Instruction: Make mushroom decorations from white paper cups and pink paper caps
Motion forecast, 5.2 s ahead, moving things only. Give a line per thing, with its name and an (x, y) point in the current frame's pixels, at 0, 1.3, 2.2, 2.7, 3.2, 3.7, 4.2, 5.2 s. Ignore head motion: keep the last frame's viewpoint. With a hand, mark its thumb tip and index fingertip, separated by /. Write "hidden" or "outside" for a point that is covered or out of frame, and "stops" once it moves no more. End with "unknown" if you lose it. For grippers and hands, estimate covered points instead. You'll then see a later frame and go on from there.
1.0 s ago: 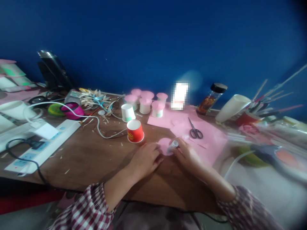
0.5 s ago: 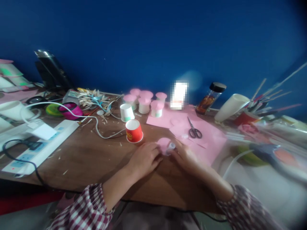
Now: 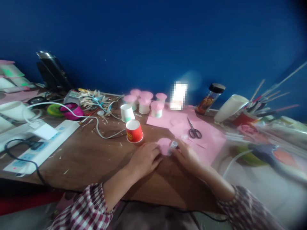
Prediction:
white glue stick: (173, 146) (171, 147) (205, 131) stops
round pink paper cap: (165, 146) (164, 146) (167, 141) (169, 141) (174, 137) (183, 129) stops
left hand: (161, 157)/(161, 153) (161, 157)/(162, 153) (163, 142)/(158, 134) (165, 142)/(164, 138) (173, 138)/(169, 130) (183, 131)/(180, 130) (182, 135)/(179, 137) (183, 135)/(182, 136)
right hand: (172, 147)/(171, 148) (172, 146)/(171, 147) (205, 131)/(208, 131) (186, 145)/(183, 141) (182, 134)/(180, 138) (189, 130)/(190, 136) (186, 133)/(187, 136) (186, 132)/(186, 137)

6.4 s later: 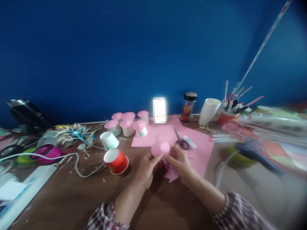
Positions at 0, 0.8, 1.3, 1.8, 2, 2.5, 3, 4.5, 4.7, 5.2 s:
round pink paper cap: (161, 149) (161, 149) (161, 149) (162, 149) (164, 149) (163, 150) (161, 149) (159, 155) (158, 156) (173, 123)
left hand: (165, 154)/(166, 152) (163, 152)/(165, 153) (164, 154)/(166, 153) (164, 153)/(165, 156) (166, 156)/(165, 160) (165, 156)/(165, 159) (161, 152)/(163, 155) (158, 152)/(153, 144) (157, 150)/(155, 144) (161, 152)/(163, 152)
right hand: (164, 154)/(167, 151) (165, 152)/(169, 149) (165, 153)/(167, 149) (167, 152)/(170, 148) (166, 152)/(168, 148) (166, 151)/(170, 148) (165, 152)/(168, 148) (163, 155)/(166, 148) (164, 154)/(166, 148) (176, 124)/(178, 119)

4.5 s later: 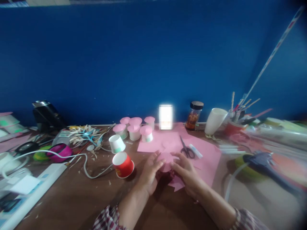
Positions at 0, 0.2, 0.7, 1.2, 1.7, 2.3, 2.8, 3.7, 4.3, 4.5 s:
round pink paper cap: (166, 162) (165, 162) (180, 130) (178, 129) (176, 127) (176, 131) (175, 134) stops
round pink paper cap: (168, 144) (168, 144) (168, 144) (168, 144) (168, 144) (168, 141) (168, 142) (168, 156) (174, 161) (164, 154)
left hand: (165, 158)/(159, 150) (164, 156)/(161, 150) (168, 159)/(170, 159) (170, 161)/(172, 162) (171, 162)/(173, 163) (171, 162)/(173, 163) (159, 152)/(159, 151) unknown
right hand: (170, 161)/(172, 155) (171, 161)/(173, 154) (182, 131)/(184, 127) unknown

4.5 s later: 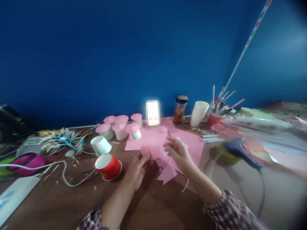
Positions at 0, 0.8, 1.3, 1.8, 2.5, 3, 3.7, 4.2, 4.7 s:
white glue stick: (183, 143) (184, 140) (175, 148) (157, 172) (151, 186) (152, 185) (149, 188) (149, 184) (150, 183)
round pink paper cap: (150, 151) (146, 175) (150, 189) (144, 188) stops
left hand: (152, 155)/(151, 152) (145, 171)/(140, 164) (148, 186)/(152, 179) (145, 193)/(151, 174) (143, 184)/(151, 175) stops
right hand: (166, 147)/(166, 139) (186, 142)/(185, 138) (183, 141)/(180, 148) (158, 170)/(158, 168) (152, 185)/(152, 187) (152, 183)/(153, 185) (150, 184)/(151, 187) (151, 181)/(152, 182) (152, 181)/(151, 183)

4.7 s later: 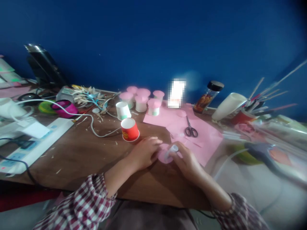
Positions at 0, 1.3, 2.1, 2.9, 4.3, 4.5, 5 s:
white glue stick: (171, 151) (182, 143) (213, 126) (222, 127) stops
round pink paper cap: (165, 153) (166, 154) (173, 145) (185, 132) stops
left hand: (159, 153)/(164, 147) (158, 152)/(165, 149) (167, 141)/(165, 131) (179, 128)/(174, 122) (184, 137)/(182, 138) stops
right hand: (170, 151)/(168, 153) (184, 143)/(181, 140) (213, 129)/(212, 129) (191, 135)/(190, 136) (187, 133)/(188, 137) (186, 133)/(187, 137) (185, 134)/(186, 135)

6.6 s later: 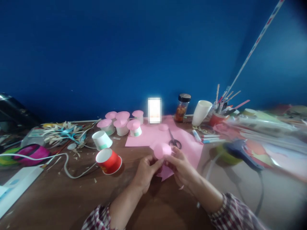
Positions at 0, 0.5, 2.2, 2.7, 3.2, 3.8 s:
round pink paper cap: (163, 151) (161, 151) (164, 126) stops
left hand: (165, 159)/(164, 160) (164, 158)/(163, 161) (173, 172)/(172, 169) (174, 173)/(172, 170) (172, 173)/(173, 173) (162, 161)/(168, 161)

